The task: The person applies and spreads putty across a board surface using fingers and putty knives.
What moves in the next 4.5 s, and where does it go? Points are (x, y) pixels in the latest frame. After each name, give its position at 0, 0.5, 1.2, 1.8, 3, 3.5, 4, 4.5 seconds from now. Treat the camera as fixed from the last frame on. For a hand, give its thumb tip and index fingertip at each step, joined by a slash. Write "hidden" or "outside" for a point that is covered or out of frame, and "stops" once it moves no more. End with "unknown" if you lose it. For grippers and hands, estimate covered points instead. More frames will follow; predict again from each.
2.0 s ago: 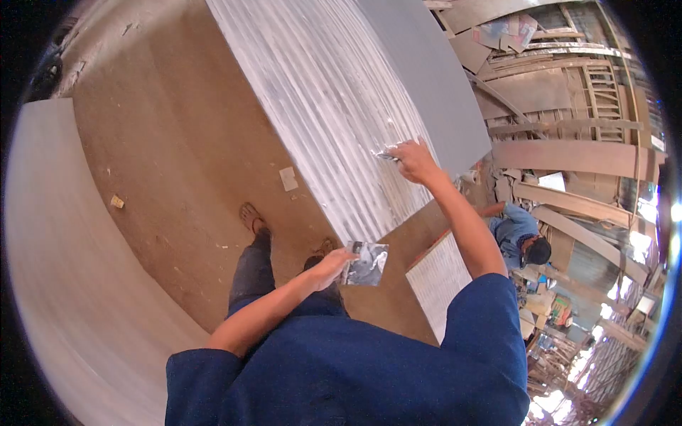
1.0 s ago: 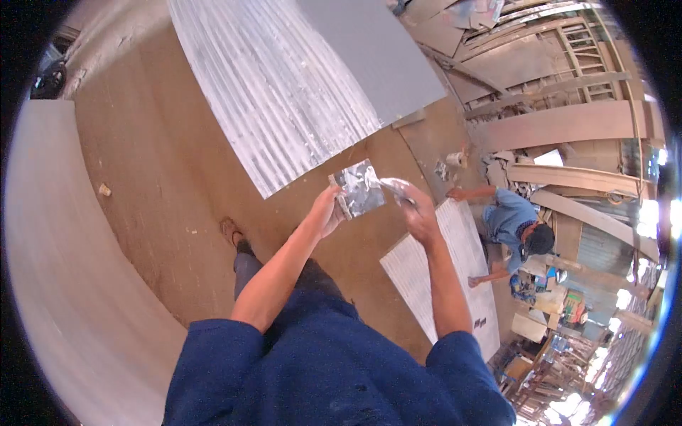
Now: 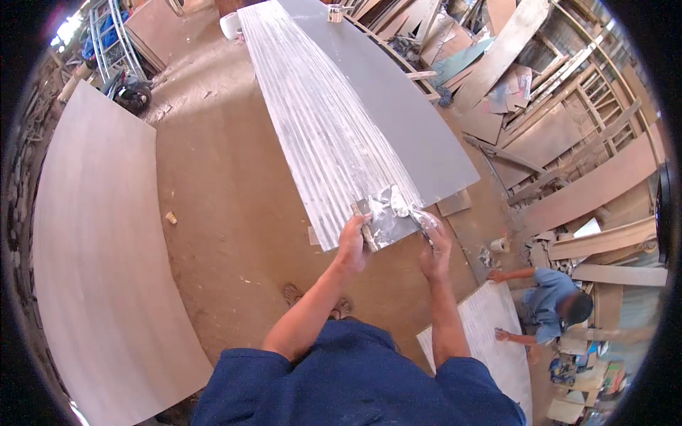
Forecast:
wide metal putty knife: (385, 218) (292, 182) (203, 140) (215, 72) (202, 19) (218, 7) (249, 3) (267, 5)
small black-handled putty knife: (423, 223) (417, 228) (409, 227) (362, 134) (290, 29) (278, 14) (271, 6) outside
left hand: (367, 214)/(374, 213) (276, 180)/(287, 174) (191, 135)/(202, 136) (205, 67)/(215, 70) (195, 17)/(201, 19) (212, 4)/(217, 6) (247, 0)/(251, 2) (266, 4)/(268, 5)
right hand: (426, 233)/(419, 219) (417, 232)/(420, 226) (407, 230)/(412, 230) (358, 133)/(370, 140) (288, 28)/(294, 30) (277, 13)/(282, 15) (270, 5)/(274, 6) outside

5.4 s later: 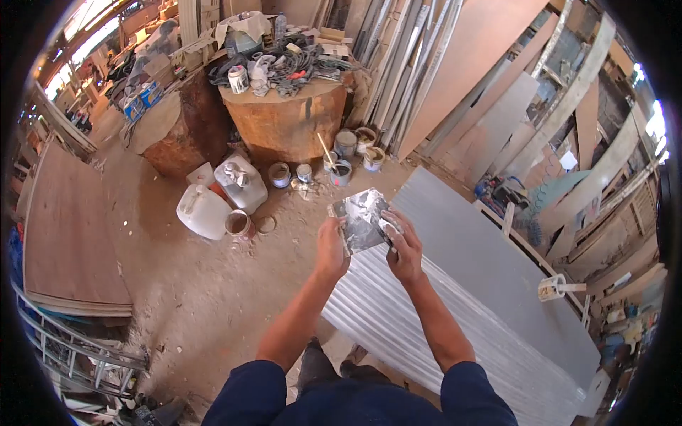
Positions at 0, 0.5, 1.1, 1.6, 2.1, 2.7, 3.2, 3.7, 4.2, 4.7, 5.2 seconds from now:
wide metal putty knife: (360, 220) (387, 240) (364, 220) (329, 228) (301, 234) (309, 238) (293, 375) (342, 417) outside outside outside
small black-handled putty knife: (390, 227) (432, 247) (392, 222) (398, 267) (334, 221) (380, 251) (376, 223) (440, 275) (517, 343) (550, 371) (566, 383)
left hand: (336, 217)/(347, 215) (366, 238)/(375, 232) (346, 213)/(355, 211) (316, 221)/(326, 219) (287, 225)/(296, 226) (292, 235)/(300, 229) (282, 382)/(283, 371) outside/(332, 417) outside outside outside
right hand: (392, 236)/(386, 227) (443, 263)/(436, 251) (396, 222)/(396, 218) (398, 268)/(404, 269) (331, 233)/(336, 213) (389, 258)/(381, 251) (386, 223)/(378, 222) (457, 270)/(445, 273) (527, 339)/(520, 338) (558, 367)/(551, 369) (574, 380)/(568, 382)

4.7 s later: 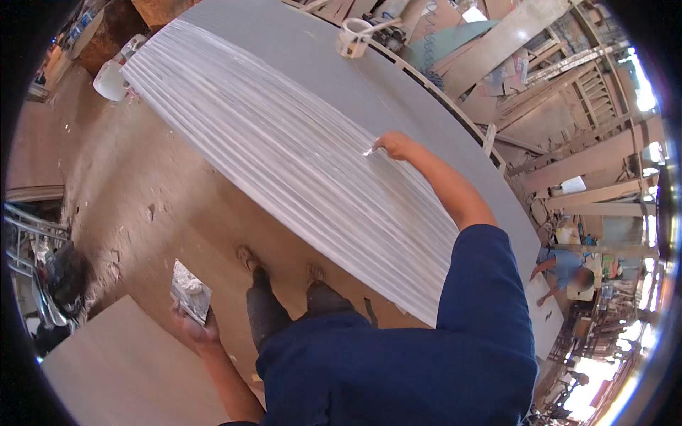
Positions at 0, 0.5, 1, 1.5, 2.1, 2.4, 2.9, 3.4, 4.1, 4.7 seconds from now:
wide metal putty knife: (191, 292) (279, 380) (373, 412) (478, 385) (514, 379) (521, 375) (505, 402) outside outside (485, 328)
small black-handled putty knife: (371, 151) (446, 219) (490, 266) (526, 291) (542, 315) (554, 348) (523, 397) outside (433, 422) (502, 293)
left hand: (174, 301)/(180, 283) (268, 393)/(267, 377) (366, 423)/(363, 411) (475, 396)/(472, 384) (511, 383)/(512, 374) (517, 380)/(520, 371) (501, 412)/(504, 402) outside outside (485, 339)/(483, 329)
right hand: (388, 147)/(374, 148) (463, 219)/(449, 218) (501, 267)/(492, 265) (533, 291)/(527, 290) (546, 316)/(542, 314) (551, 351)/(554, 349) (519, 396)/(526, 400) outside (434, 425)/(429, 423) (515, 328)/(519, 327)

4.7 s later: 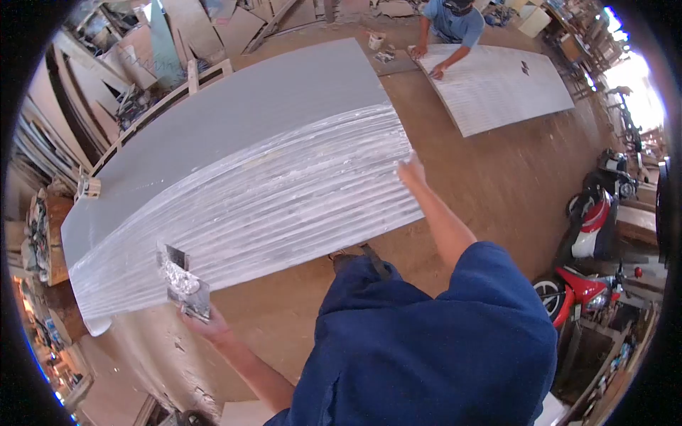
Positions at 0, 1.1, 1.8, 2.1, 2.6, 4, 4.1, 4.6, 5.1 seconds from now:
wide metal putty knife: (189, 294) (140, 253) (148, 209) (154, 205) (150, 217) (125, 241) (122, 244) (109, 256) (87, 268)
small black-handled putty knife: (172, 259) (138, 224) (153, 174) (162, 169) (158, 182) (129, 207) (125, 211) (107, 226) (87, 245)
left hand: (187, 306)/(179, 301) (141, 262)/(134, 256) (133, 212)/(139, 208) (140, 204)/(146, 198) (137, 222)/(139, 216) (112, 239)/(121, 227) (110, 243)/(118, 230) (99, 258)/(104, 245) (80, 266)/(84, 258)
right hand: (401, 161)/(414, 151) (303, 194)/(310, 202) (401, 166)/(402, 168) (363, 171)/(365, 175) (386, 157)/(390, 155) (269, 192)/(297, 188) (250, 197)/(279, 194) (192, 226)/(218, 221) (153, 244)/(174, 239)

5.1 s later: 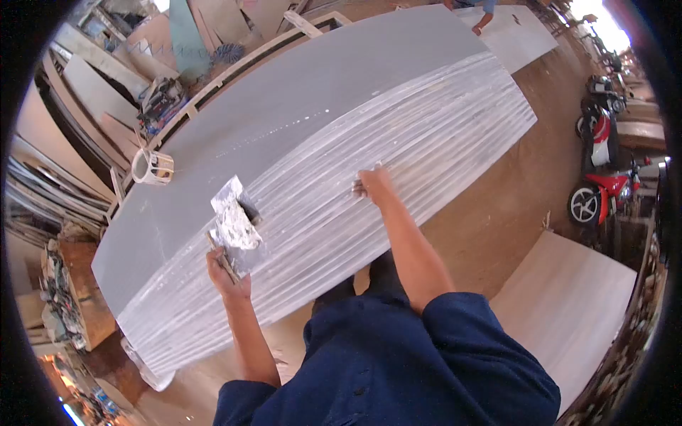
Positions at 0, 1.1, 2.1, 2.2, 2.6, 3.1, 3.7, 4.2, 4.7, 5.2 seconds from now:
wide metal putty knife: (237, 245) (169, 352) (129, 351) (128, 354) (124, 366) (165, 407) (182, 414) stops
small black-handled putty knife: (234, 200) (162, 329) (123, 336) (122, 338) (112, 352) (154, 399) (173, 408) stops
left hand: (217, 248)/(223, 231) (158, 356)/(160, 345) (122, 353)/(123, 348) (124, 357)/(124, 352) (121, 371)/(120, 367) (166, 414)/(163, 406) (184, 422)/(182, 415) stops
right hand: (360, 171)/(380, 162) (230, 269)/(253, 251) (179, 306)/(193, 296) (177, 310)/(189, 299) (152, 342)/(148, 331) (135, 333)/(132, 334) (130, 334)/(129, 335) (127, 335)/(127, 338) (128, 336)/(130, 339) (135, 335)/(138, 339)

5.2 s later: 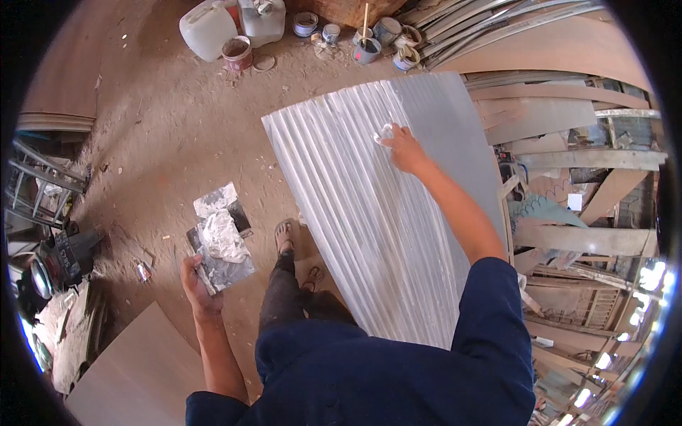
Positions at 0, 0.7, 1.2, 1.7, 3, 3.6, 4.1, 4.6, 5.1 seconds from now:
wide metal putty knife: (221, 253) (211, 256) (209, 264) (208, 276) (210, 275) (211, 275) (210, 270) (210, 267) (213, 281)
small black-handled putty knife: (222, 207) (216, 215) (216, 224) (215, 236) (226, 236) (228, 238) (231, 237) (237, 238) (244, 256)
left hand: (195, 255)/(208, 243) (190, 255)/(201, 244) (187, 261)/(199, 249) (187, 272)/(198, 261) (190, 271)/(204, 257) (190, 270)/(204, 255) (191, 265)/(204, 252) (191, 260)/(207, 247) (197, 272)/(213, 260)
right hand: (398, 152)/(380, 142) (390, 189)/(374, 178) (405, 225)/(392, 211) (425, 242)/(416, 228) (410, 317)/(403, 300) (428, 322)/(425, 305) (411, 356)/(409, 342) (376, 363)/(373, 350) (361, 366)/(363, 354)

